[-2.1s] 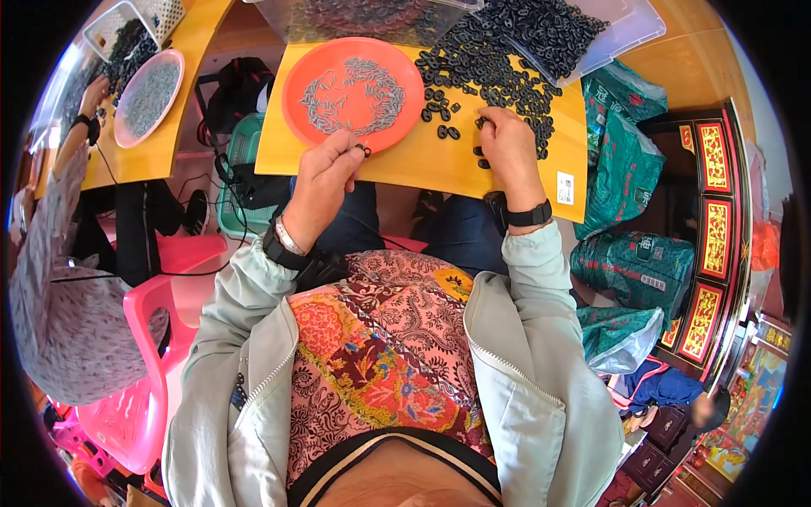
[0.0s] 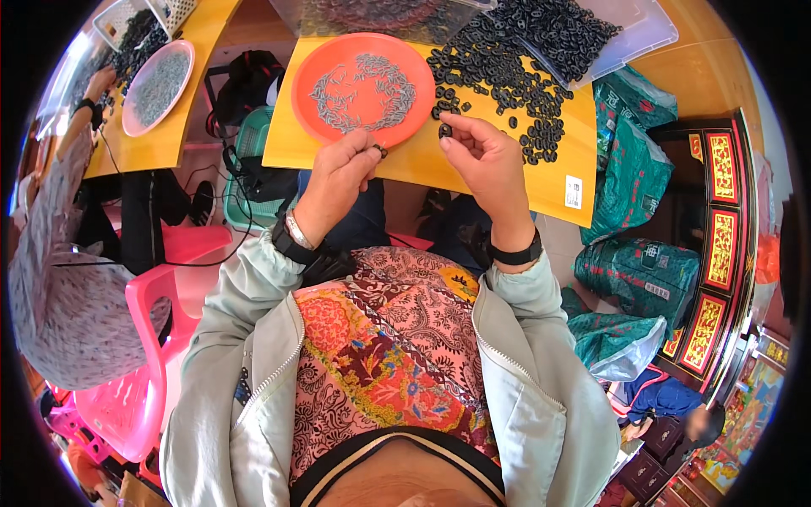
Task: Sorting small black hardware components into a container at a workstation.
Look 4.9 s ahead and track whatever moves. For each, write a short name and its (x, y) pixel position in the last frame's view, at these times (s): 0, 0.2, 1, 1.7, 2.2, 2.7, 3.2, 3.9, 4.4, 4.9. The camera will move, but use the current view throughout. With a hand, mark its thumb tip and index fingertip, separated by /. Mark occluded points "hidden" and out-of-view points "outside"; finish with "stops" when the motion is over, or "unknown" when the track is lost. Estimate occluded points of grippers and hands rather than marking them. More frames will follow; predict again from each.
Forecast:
small black plastic plunger: (380, 151) (382, 152) (391, 157) (395, 160) (396, 160) (419, 124) (524, 126) (485, 117) (484, 123) (484, 131)
black oval cord lock shell: (445, 131) (442, 134) (424, 142) (412, 150) (406, 155) (445, 108) (548, 111) (495, 122) stops
right hand: (446, 143)/(443, 119) (446, 145)/(442, 122) (432, 146)/(426, 133) (422, 153)/(416, 138) (416, 156)/(408, 141) (458, 115)/(451, 97) (561, 119)/(551, 100) (496, 139)/(494, 111) (493, 142)/(495, 109) (488, 150)/(492, 112)

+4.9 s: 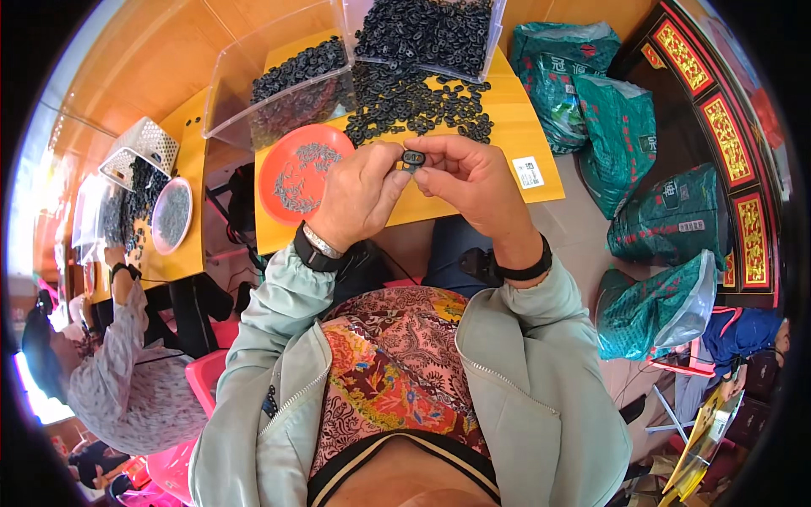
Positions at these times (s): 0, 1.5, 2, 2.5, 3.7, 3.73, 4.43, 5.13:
small black plastic plunger: hidden hidden hidden hidden (463, 145) (463, 145) (376, 170) (395, 198)
left hand: (402, 174)/(397, 155) (369, 168)/(366, 170) (328, 186)/(329, 191) (349, 197)/(347, 201) (385, 207)/(391, 191) (385, 207)/(391, 190) (375, 179)/(383, 184) (391, 199)/(397, 211)
right hand: (418, 178)/(408, 146) (374, 50)/(369, 36) (427, 129)/(429, 125) (433, 153)/(433, 150) (470, 145)/(465, 140) (470, 147)/(465, 141) (382, 171)/(380, 168) (405, 202)/(400, 191)

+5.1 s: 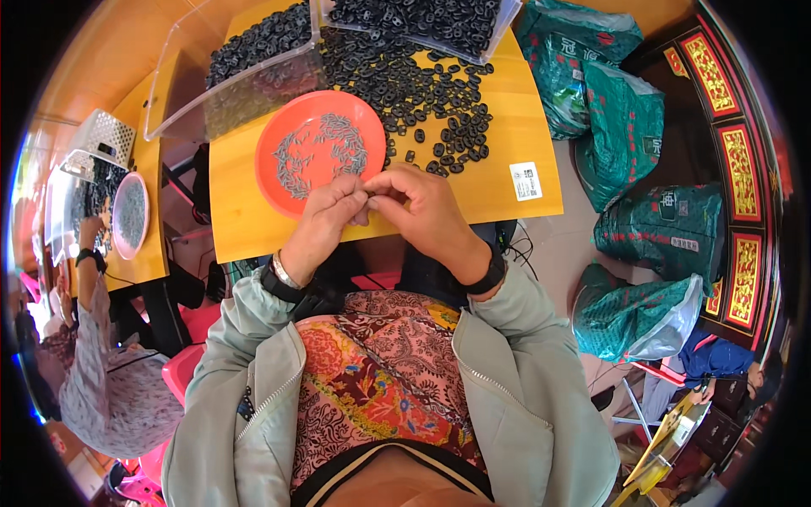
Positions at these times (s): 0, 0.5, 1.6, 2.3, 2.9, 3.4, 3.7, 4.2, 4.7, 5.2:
small black plastic plunger: (366, 194) (352, 222) (320, 195) (301, 188) (309, 181) (351, 169) (364, 178) (359, 185) (356, 184) (360, 190)
small metal spring: hidden hidden hidden hidden (360, 125) (354, 168) (371, 177) (364, 185) stops
left hand: (362, 195)/(368, 207) (353, 228)/(358, 227) (316, 203)/(324, 208) (296, 192)/(300, 195) (304, 183)/(308, 187) (345, 169)/(351, 181) (355, 179)/(359, 191) (360, 188)/(365, 196) (353, 189)/(359, 193) (360, 198)/(358, 194)
right hand: (377, 200)/(372, 188) (361, 223)/(353, 216) (429, 112)/(428, 108) (369, 121)/(372, 118) (363, 122)/(360, 121) (362, 170)/(362, 169) (377, 169)/(377, 165) (373, 183)/(370, 178) (375, 178)/(373, 174) (374, 185)/(371, 179)

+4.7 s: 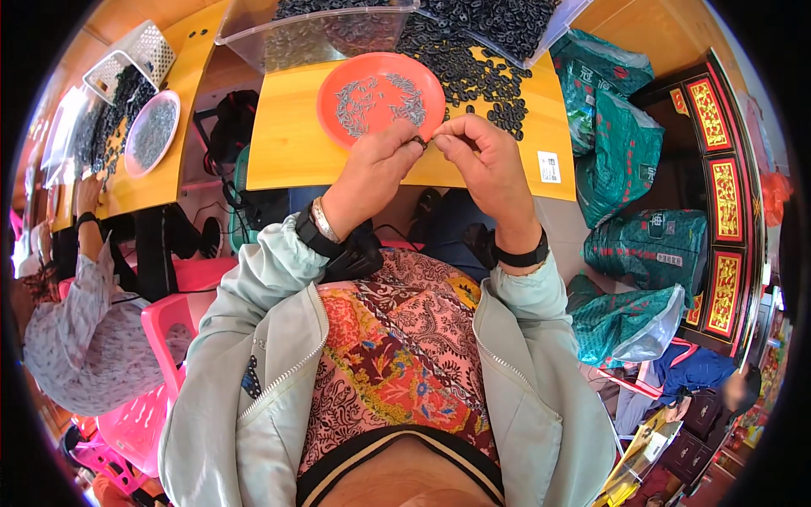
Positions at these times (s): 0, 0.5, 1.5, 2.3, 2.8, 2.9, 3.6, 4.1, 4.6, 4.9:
small black plastic plunger: (419, 142) (423, 149) (414, 152) (402, 151) (412, 140) stops
black oval cord lock shell: hidden hidden hidden hidden (453, 114) (446, 118) (429, 125) (421, 127) stops
left hand: (417, 146)/(419, 152) (422, 155)/(418, 153) (413, 156)/(411, 160) (399, 155)/(397, 166) (409, 143)/(411, 154) (410, 140)/(411, 152) (411, 141)/(410, 153) (409, 142)/(408, 153) (412, 147)/(409, 161) (412, 145)/(411, 159)
right hand: (444, 138)/(440, 135) (439, 145)/(435, 141) (430, 149)/(427, 149) (475, 111)/(479, 106) (466, 116)/(457, 109) (462, 118)/(451, 110) (440, 128)/(435, 117) (433, 131)/(428, 120) stops

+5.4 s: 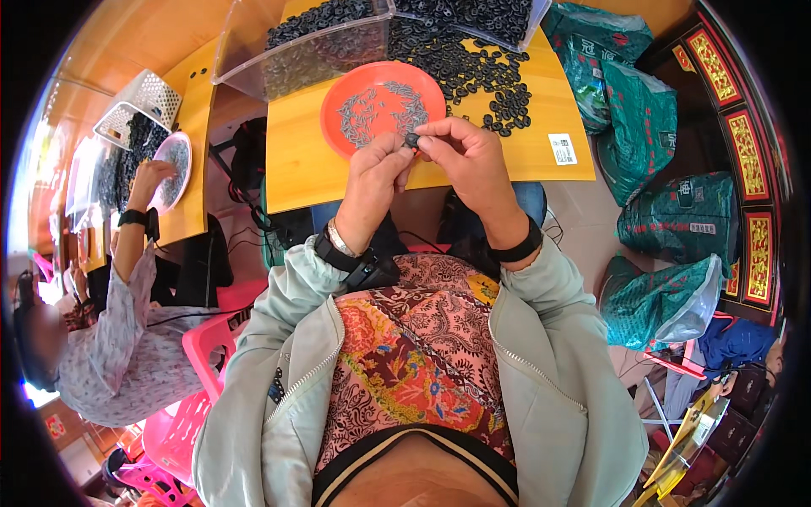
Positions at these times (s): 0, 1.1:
left hand: (405, 150)/(408, 164) (409, 160)/(406, 139)
right hand: (425, 140)/(419, 131) (421, 161)/(413, 135)

